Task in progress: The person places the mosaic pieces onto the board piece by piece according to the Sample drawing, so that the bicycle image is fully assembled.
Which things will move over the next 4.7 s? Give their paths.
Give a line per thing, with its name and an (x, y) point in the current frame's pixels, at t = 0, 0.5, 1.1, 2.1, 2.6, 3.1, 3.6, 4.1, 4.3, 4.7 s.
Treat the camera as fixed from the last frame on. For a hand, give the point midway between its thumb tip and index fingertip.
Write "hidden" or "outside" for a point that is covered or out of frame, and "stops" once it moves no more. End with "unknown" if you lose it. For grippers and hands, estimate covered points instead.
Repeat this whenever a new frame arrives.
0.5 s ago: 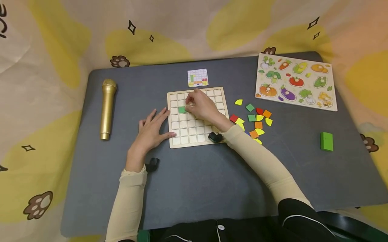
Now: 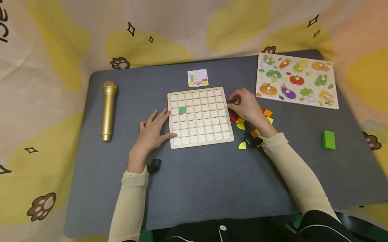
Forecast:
green square tile: (250, 106) (250, 106) (246, 106) (184, 116) stops
green square tile: (252, 118) (252, 118) (252, 118) (252, 118) (252, 118) (252, 118) (252, 117) (253, 117) (250, 118) (235, 110)
right hand: (227, 103) (250, 106) (243, 108) (182, 116) (179, 117) (186, 120) (226, 114) (250, 116) (248, 117) (235, 110)

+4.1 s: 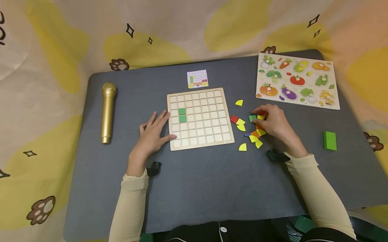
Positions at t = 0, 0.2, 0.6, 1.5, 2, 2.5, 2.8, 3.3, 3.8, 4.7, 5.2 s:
green square tile: (253, 118) (251, 119) (235, 111) (185, 122) (183, 126) stops
yellow quarter-circle tile: (241, 122) (241, 122) (241, 122) (241, 122) (241, 122) (241, 122) (241, 122) (241, 122) (241, 119) (192, 110) (188, 108)
right hand: (251, 117) (249, 118) (235, 111) (182, 122) (180, 126) (184, 126) (204, 122) (234, 119) (235, 121) (190, 109) (187, 108)

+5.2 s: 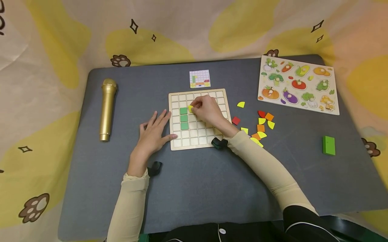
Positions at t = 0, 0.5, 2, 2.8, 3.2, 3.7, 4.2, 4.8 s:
yellow quarter-circle tile: (241, 104) (241, 104) (242, 104) (200, 115) (178, 134) stops
right hand: (189, 108) (188, 109) (240, 105) (199, 112) (176, 130) (175, 134) (200, 130) (243, 129)

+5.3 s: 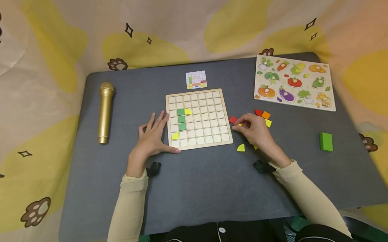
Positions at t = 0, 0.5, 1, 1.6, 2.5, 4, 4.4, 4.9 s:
yellow quarter-circle tile: (239, 125) (199, 128) (183, 134) stops
yellow quarter-circle tile: (251, 140) (251, 140) (251, 140) (251, 140) (255, 140) (178, 138) (176, 143) (175, 143)
right hand: (232, 127) (197, 130) (181, 134) (185, 134) (250, 140) (174, 139) (172, 142) (177, 142)

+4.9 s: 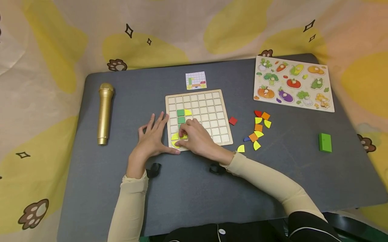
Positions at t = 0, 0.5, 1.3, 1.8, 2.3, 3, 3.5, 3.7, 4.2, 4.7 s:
yellow quarter-circle tile: (241, 149) (239, 149) (237, 149) (207, 141) (184, 143) stops
orange square tile: (253, 137) (253, 137) (253, 137) (253, 137) (253, 137) (253, 137) (253, 137) (254, 137) (256, 138) (216, 130)
right hand: (177, 143) (214, 146) (232, 149) (202, 143) (182, 142) (189, 139) (220, 139) (235, 139) (250, 138) (212, 132)

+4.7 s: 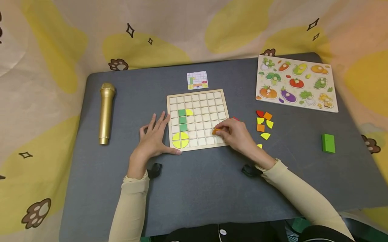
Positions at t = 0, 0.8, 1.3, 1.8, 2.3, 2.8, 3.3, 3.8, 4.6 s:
orange square tile: (217, 130) (192, 134) stops
orange square tile: (261, 128) (261, 128) (261, 128) (261, 128) (261, 128) (231, 120) (201, 132) stops
right hand: (213, 132) (190, 133) (218, 126) (257, 125) (256, 128) (226, 121) (198, 132) (201, 132) (263, 117)

